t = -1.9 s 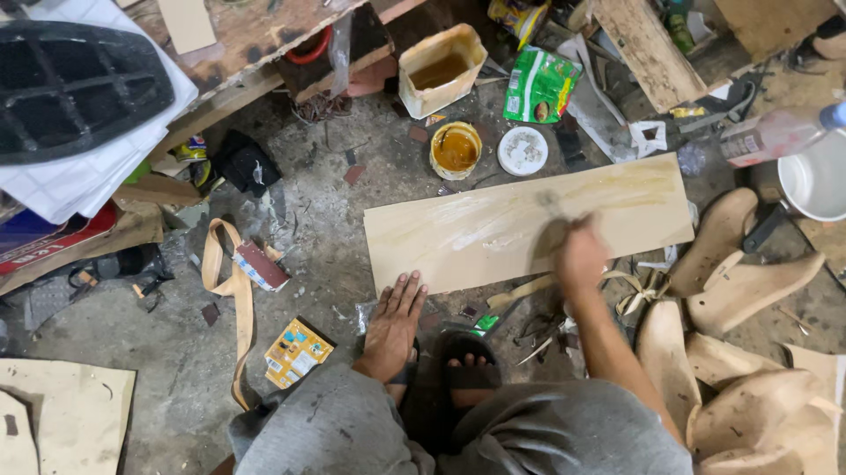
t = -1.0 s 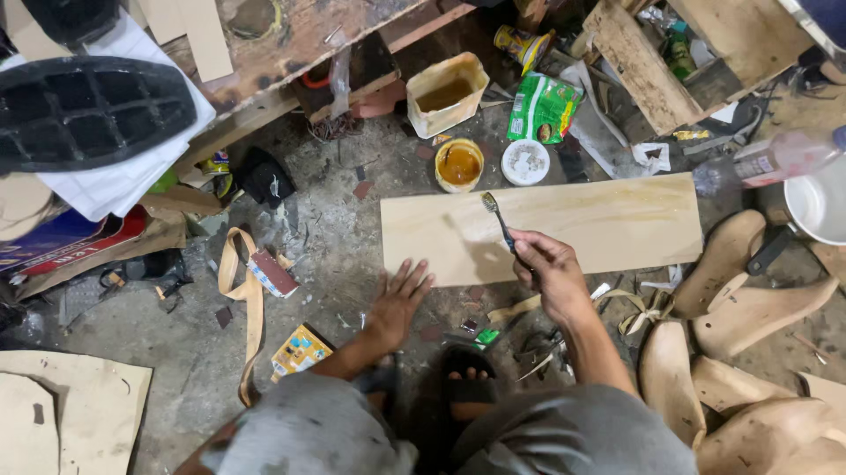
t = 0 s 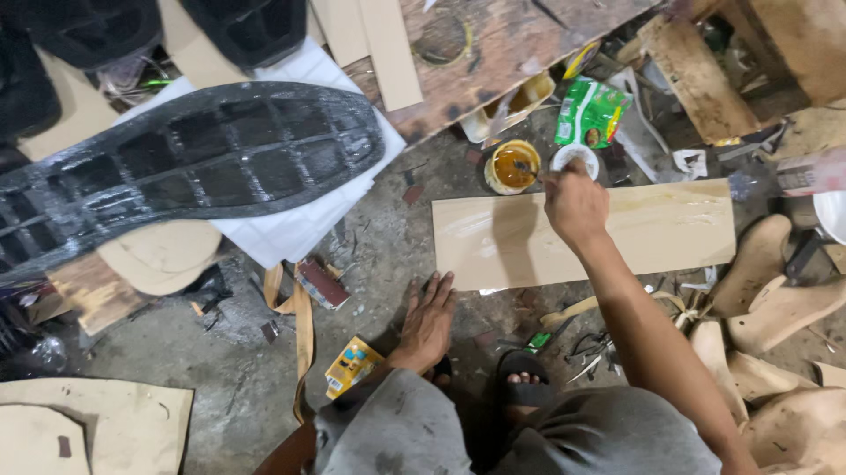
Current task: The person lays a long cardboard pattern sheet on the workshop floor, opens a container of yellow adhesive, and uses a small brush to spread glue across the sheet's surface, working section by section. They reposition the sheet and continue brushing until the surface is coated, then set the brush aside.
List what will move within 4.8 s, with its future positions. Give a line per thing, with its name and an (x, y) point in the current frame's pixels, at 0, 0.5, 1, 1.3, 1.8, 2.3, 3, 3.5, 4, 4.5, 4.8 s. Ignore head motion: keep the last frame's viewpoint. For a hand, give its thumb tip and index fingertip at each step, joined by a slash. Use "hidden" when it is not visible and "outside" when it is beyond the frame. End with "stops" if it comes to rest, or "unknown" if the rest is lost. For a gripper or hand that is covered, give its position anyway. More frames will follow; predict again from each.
small dark glue brush: (539, 175) (549, 203) (481, 246) (461, 231) (465, 276) (462, 236) (459, 264) (526, 178) (566, 212) (753, 298) (679, 275)
left hand: (444, 319)/(451, 291) (447, 320)/(453, 292) (411, 221)/(432, 203) (418, 208)/(433, 204) (414, 215)/(430, 210) (417, 206)/(431, 207) (414, 221)/(431, 212) (421, 222)/(433, 210) (419, 219)/(427, 186) (413, 220)/(416, 203) (354, 221)/(357, 206)
right hand: (548, 186)/(539, 180) (564, 207)/(554, 200) (502, 257)/(487, 247) (489, 244)/(473, 233) (493, 288)/(471, 279) (485, 245)/(469, 239) (487, 275)/(485, 280) (536, 184)/(528, 178) (593, 225)/(587, 215) (751, 311)/(750, 301) (683, 288)/(685, 282)

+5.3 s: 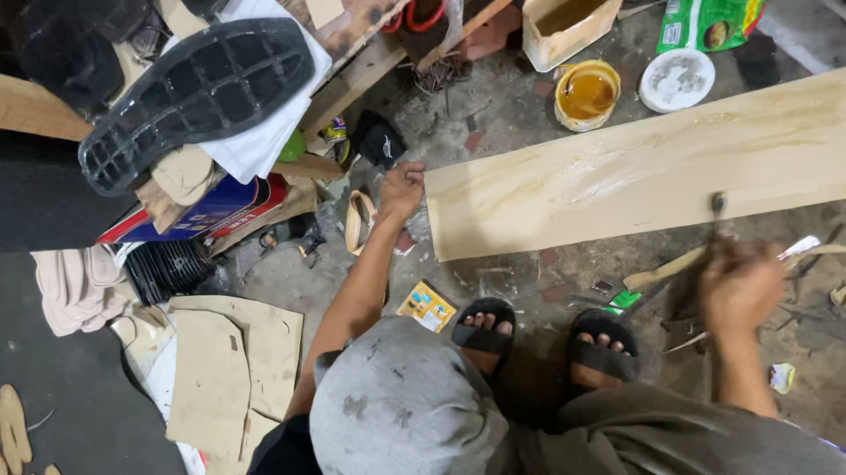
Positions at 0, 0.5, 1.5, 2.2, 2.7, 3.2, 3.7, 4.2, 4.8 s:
small dark glue brush: (716, 230) (781, 215) (648, 247) (796, 214) (633, 107) (636, 121) outside (570, 246) (578, 237)
left hand: (416, 169)/(424, 163) (426, 170)/(426, 155) (368, 200)/(374, 189) (424, 219)/(413, 193) (446, 217)/(441, 191) (501, 274)/(515, 249) (484, 261)/(496, 244) (477, 280)/(493, 253) (482, 279)/(494, 255)
right hand: (720, 250)/(725, 249) (785, 247)/(782, 234) (664, 267)/(662, 251) (781, 243)/(788, 230) (661, 129)/(648, 120) (641, 109)/(642, 114) outside (590, 275)/(586, 278) (604, 267)/(591, 246)

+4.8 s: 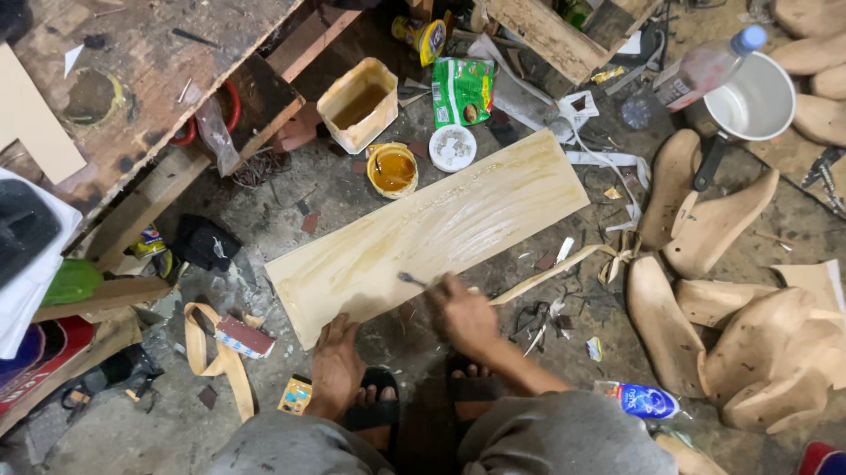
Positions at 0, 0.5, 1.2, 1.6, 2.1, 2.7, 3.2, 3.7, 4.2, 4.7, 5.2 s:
small dark glue brush: (423, 285) (567, 161) (487, 262) (411, 164) (462, 195) (429, 288) (461, 269) (429, 303) (425, 306) (399, 173) (520, 173)
long thin tan strap: (549, 273) (549, 273) (549, 273) (549, 273) (549, 273) (549, 273) (549, 273) (549, 273) (549, 273) (549, 273) (457, 301)
left hand: (350, 351)/(356, 324) (349, 350)/(355, 324) (333, 337)/(328, 311) (324, 316)/(307, 291) (347, 299)/(325, 274) (327, 259)/(324, 236) (324, 262)/(323, 236) (324, 264)/(322, 238) (324, 257)/(326, 237) (318, 264)/(318, 234) (400, 317)/(412, 295)
right hand: (450, 304)/(435, 289) (573, 170)/(567, 157) (507, 274)/(499, 267) (425, 165)/(416, 160) (476, 210)/(466, 195) (445, 316)/(436, 301) (478, 302)/(468, 279) (458, 326)/(454, 314) (454, 306)/(446, 295) (414, 174)/(416, 176) (537, 198)/(534, 189)

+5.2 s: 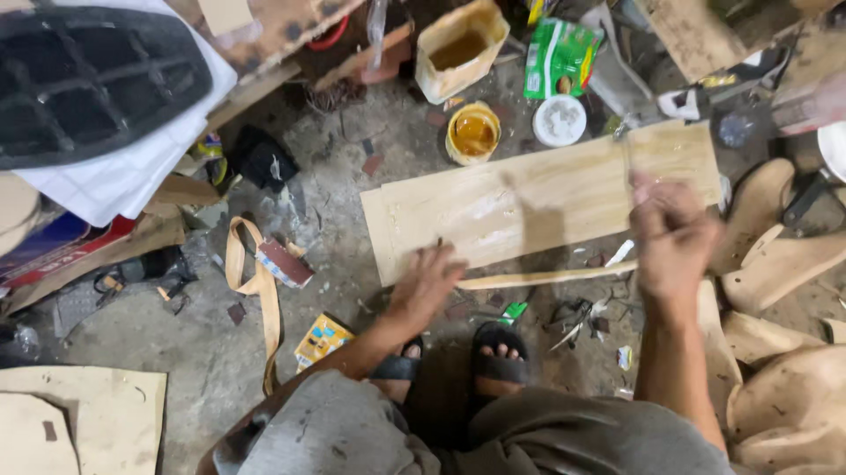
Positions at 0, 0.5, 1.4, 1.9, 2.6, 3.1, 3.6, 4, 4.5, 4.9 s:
small dark glue brush: (628, 161) (464, 251) (429, 256) (415, 273) (440, 251) (423, 250) (597, 198) (505, 259) (510, 268) (502, 267)
long thin tan strap: (542, 277) (555, 301) (567, 295) stops
left hand: (445, 282)/(461, 262) (413, 329)/(420, 319) (361, 219)/(363, 196) (377, 224)/(380, 196) (376, 227)/(379, 196) (378, 223)/(379, 194) (380, 225)/(382, 196) (387, 226)/(381, 199) (384, 247)/(377, 216) (387, 226)/(370, 193)
right hand: (639, 191)/(638, 182) (485, 278)/(479, 266) (460, 282)/(450, 274) (445, 296)/(439, 281) (471, 249)/(466, 248) (442, 252)/(443, 238) (592, 210)/(598, 214) (522, 281)/(515, 274) (517, 287)/(515, 278) (513, 283)/(511, 274)

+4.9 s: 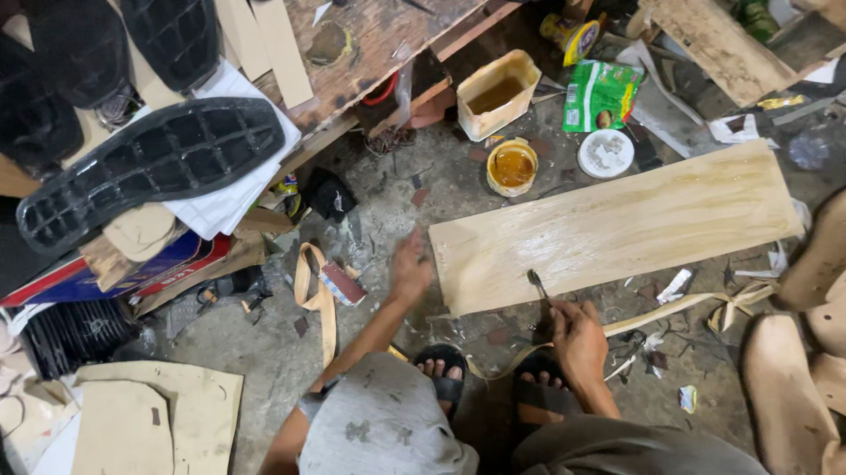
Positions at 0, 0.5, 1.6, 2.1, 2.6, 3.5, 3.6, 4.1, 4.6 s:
small dark glue brush: (545, 296) (546, 296) (582, 223) (582, 254) (590, 272) (591, 259) (578, 223) (519, 169) (622, 170)
long beige cardboard sheet: (613, 226) (611, 229) outside outside outside (77, 325) stops
left hand: (434, 254)/(419, 225) (443, 259)/(443, 239) outside outside outside unknown
right hand: (557, 312)/(555, 302) (556, 309)/(557, 300) (593, 259)/(589, 245) (595, 284)/(592, 273) (600, 298)/(599, 287) (603, 277)/(602, 265) (590, 241)/(587, 230) (527, 168)/(529, 164) (652, 200)/(643, 184)

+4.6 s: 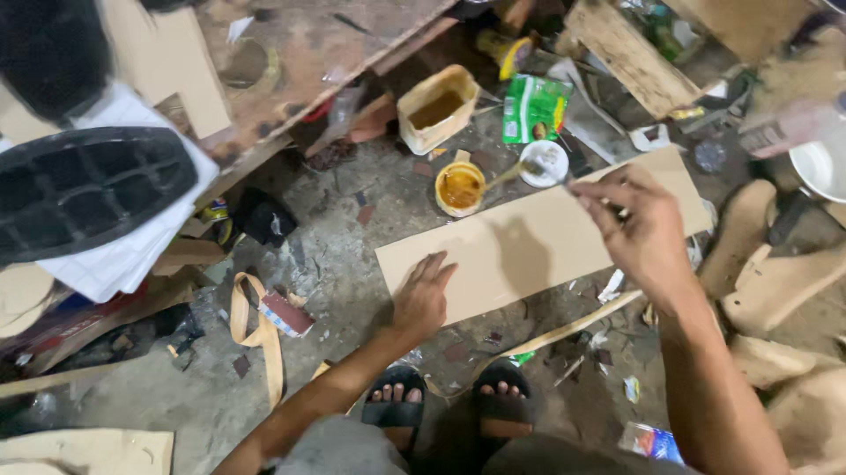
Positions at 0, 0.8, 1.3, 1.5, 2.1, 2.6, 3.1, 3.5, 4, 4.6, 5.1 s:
small dark glue brush: (562, 182) (685, 174) (608, 204) (552, 227) (629, 205) (461, 279) (554, 223) (526, 233) (677, 178) (530, 198) (493, 166)
left hand: (439, 296)/(451, 264) (395, 347)/(414, 312) (396, 347)/(415, 312) (395, 348)/(415, 312) (396, 348)/(415, 312) (398, 349)/(415, 312) (403, 349)/(415, 313) (397, 349)/(414, 313) (395, 351)/(415, 315) (407, 343)/(416, 312) (410, 343)/(419, 310)
right hand: (590, 210)/(582, 196) (692, 182)/(689, 168) (618, 219)/(612, 206) (565, 242)/(560, 235) (639, 211)/(638, 207) (494, 288)/(483, 278) (565, 238)/(562, 234) (539, 256)/(541, 244) (684, 188)/(680, 183) (534, 203)/(526, 194) (505, 192)/(496, 190)

